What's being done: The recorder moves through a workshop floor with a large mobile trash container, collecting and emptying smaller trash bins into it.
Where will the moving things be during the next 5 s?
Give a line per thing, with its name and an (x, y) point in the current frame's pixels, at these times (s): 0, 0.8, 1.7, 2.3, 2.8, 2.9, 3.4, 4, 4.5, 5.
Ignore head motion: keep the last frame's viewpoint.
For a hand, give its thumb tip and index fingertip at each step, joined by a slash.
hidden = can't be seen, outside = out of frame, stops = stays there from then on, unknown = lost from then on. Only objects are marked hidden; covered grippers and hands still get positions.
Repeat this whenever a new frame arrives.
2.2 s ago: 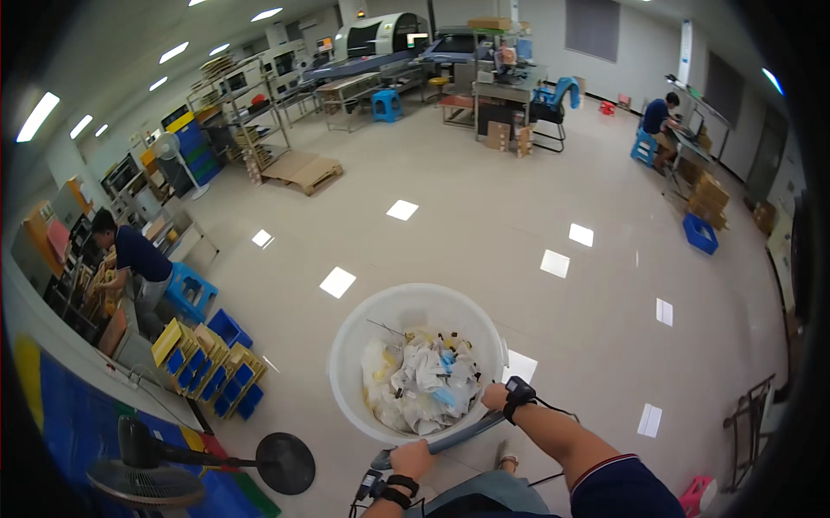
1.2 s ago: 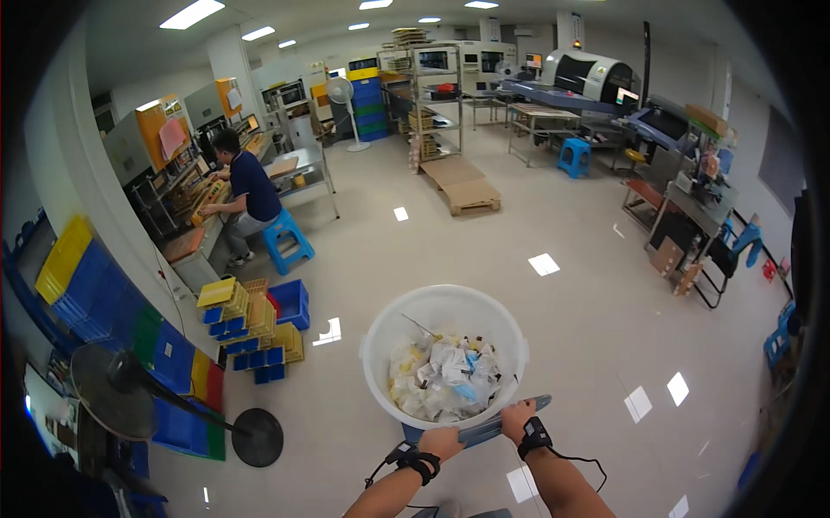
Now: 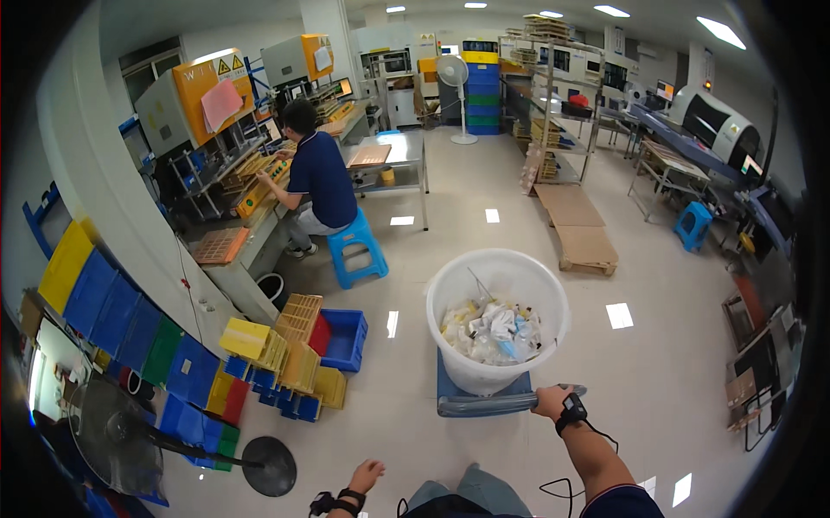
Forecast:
large white trash tub: (497, 320) (468, 239) (413, 207) stops
blue platform cart: (484, 392) (457, 315) (420, 255) stops
dark green bin with white rim: (270, 290) (270, 290) (270, 290) (270, 290) (270, 290) (270, 290) hidden hidden hidden (301, 256)
left hand: (379, 466)/(381, 468) (350, 418)/(353, 422) (361, 391)/(369, 394) (345, 391)/(351, 392) (358, 414)/(363, 415) (357, 409)/(361, 411) (364, 393)/(372, 396) (402, 324)/(411, 329) (392, 322)/(399, 326) (317, 350)/(324, 354)
right hand: (539, 403)/(542, 396) (484, 305)/(493, 304) (317, 290)/(319, 289) (322, 303)/(324, 301) (347, 307)/(351, 305) (340, 303)/(345, 300) (301, 282)/(303, 280) (298, 295)/(300, 296) (303, 286)/(304, 289) (314, 265)/(315, 268)

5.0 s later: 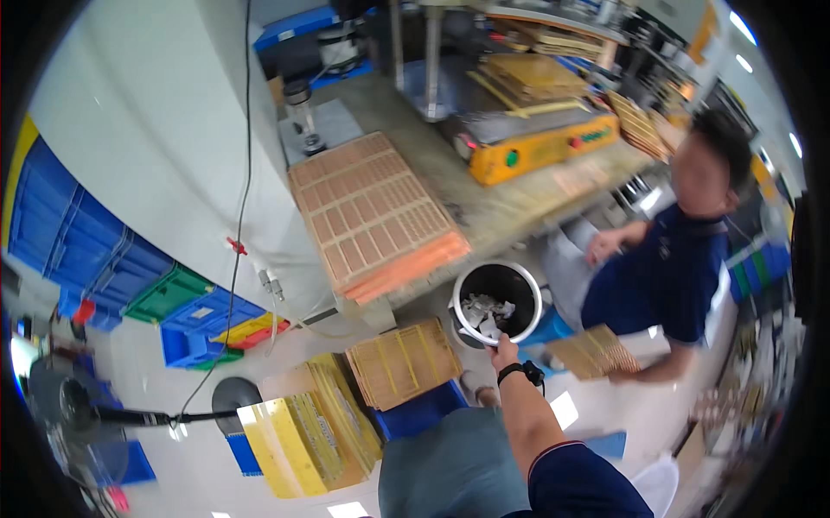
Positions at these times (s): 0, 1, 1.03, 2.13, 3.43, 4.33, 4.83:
dark green bin with white rim: (497, 303) (478, 468) (488, 471) (641, 517) outside outside outside
left hand: outside outside/(435, 496) outside/(447, 499) outside outside outside outside
right hand: (498, 334)/(495, 335) outside outside outside outside outside outside

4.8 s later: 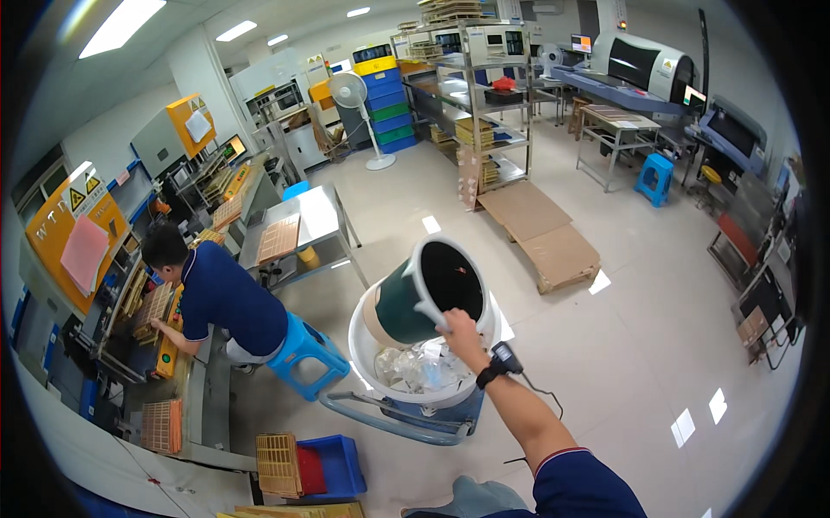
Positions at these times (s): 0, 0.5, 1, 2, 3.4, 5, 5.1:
large white trash tub: (418, 352) (418, 352) (418, 352) (418, 352) (418, 352) (442, 340) (439, 340)
blue platform cart: (428, 414) (428, 414) (428, 414) (428, 414) (428, 414) (460, 405) (459, 405)
dark green bin with white rim: (428, 293) (408, 323) (231, 396) (228, 400) (245, 412) hidden hidden
left hand: (341, 516)/(347, 517) outside outside outside outside (418, 432)/(414, 422) (419, 429)/(411, 419)
right hand: (441, 329)/(443, 319) (438, 361)/(432, 357) (320, 411)/(304, 406) (259, 414)/(259, 414) (269, 417)/(271, 415) (559, 485)/(562, 485) (572, 488)/(575, 486)

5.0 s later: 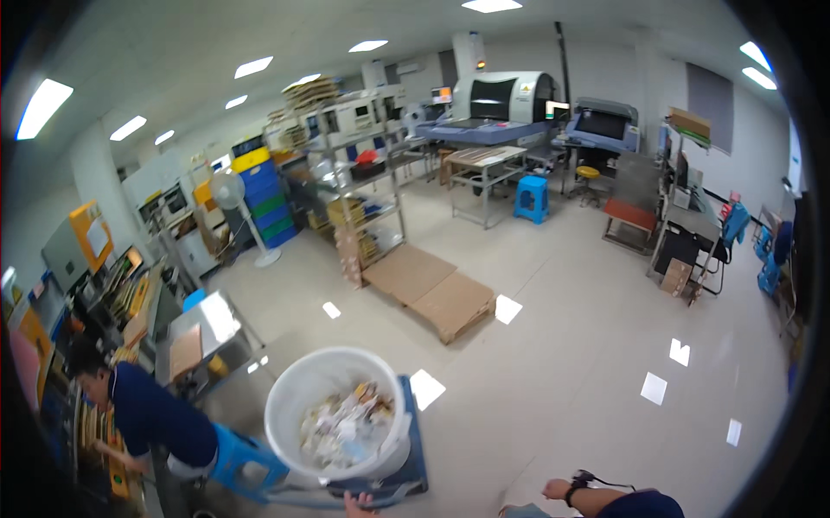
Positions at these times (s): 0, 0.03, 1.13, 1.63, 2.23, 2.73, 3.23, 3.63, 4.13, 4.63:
large white trash tub: (337, 417) (333, 419) (323, 389) (328, 380) (342, 391) (355, 398) (353, 394) (327, 369) hidden hidden
blue platform cart: (396, 469) (393, 470) (374, 382) (372, 364) (367, 367) (367, 377) (360, 376) (349, 368) (311, 364) (311, 364)
left hand: (360, 504)/(353, 496) (359, 502)/(349, 495) (322, 451)/(334, 456) (333, 460)/(342, 467) (383, 465)/(394, 468) (368, 437)/(377, 444) (352, 413)/(360, 420) (316, 373)/(323, 382) (264, 274)/(266, 282) (277, 328)/(281, 333)
right hand: (533, 497)/(537, 495) (549, 494)/(552, 490) (563, 338)/(566, 343) (460, 238)/(462, 239) (476, 260)/(479, 262) (456, 249)/(458, 250) (387, 246)/(389, 247) (395, 263)/(400, 263) (323, 265)/(326, 266) (296, 262)/(299, 264)

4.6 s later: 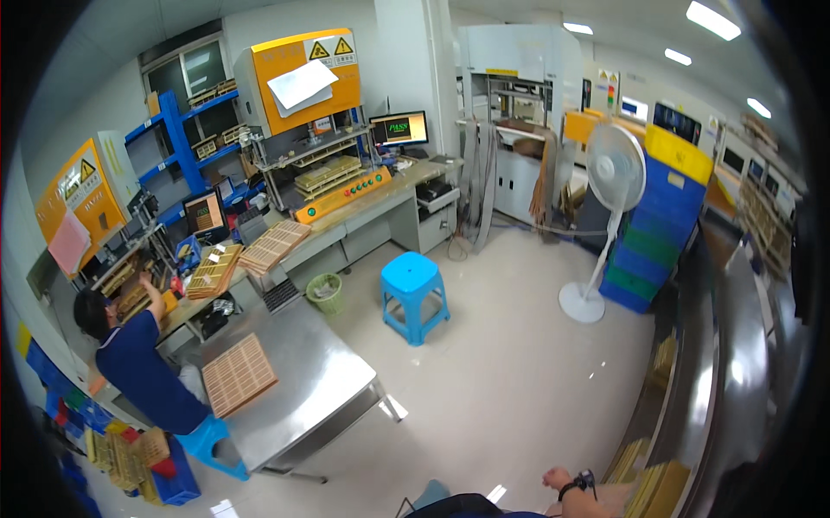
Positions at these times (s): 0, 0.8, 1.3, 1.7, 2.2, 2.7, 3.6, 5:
light green mesh wastebasket: (324, 294) (324, 294) (324, 294) (324, 294) (333, 299) (341, 305) (424, 411) outside
left hand: outside (424, 398)/(423, 406) (438, 382)/(433, 388) (437, 345)/(437, 358) (487, 335)/(471, 342) (468, 336)/(468, 348) (494, 436)/(484, 440) outside
right hand: (544, 476)/(543, 480) (480, 312)/(483, 314) (372, 295)/(373, 296) (341, 298)/(341, 299) (339, 293)/(339, 295) (355, 298)/(356, 301) (407, 384)/(404, 389) outside

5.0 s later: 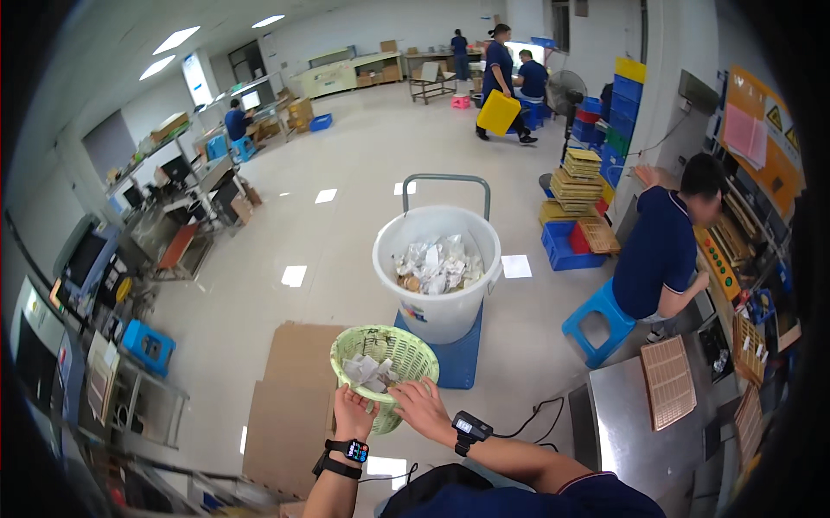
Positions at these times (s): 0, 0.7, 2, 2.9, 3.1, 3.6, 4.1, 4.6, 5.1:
light green mesh wastebasket: (383, 372) (408, 245) (443, 227) (469, 246) (470, 253) (474, 257) (481, 261) (525, 466) outside
left hand: (346, 385)/(358, 386) (320, 357)/(323, 362) (319, 395)/(322, 401) (334, 391)/(336, 394) (333, 390)/(336, 398) (336, 393)/(339, 398) (433, 312)/(440, 311) (512, 446)/(515, 448) outside
right hand: (399, 410)/(395, 390) (447, 260)/(442, 262) (482, 269)/(473, 266) (508, 288)/(498, 285) (501, 294)/(492, 300) (504, 293)/(493, 301) (516, 297)/(511, 309) (507, 465)/(515, 471) outside

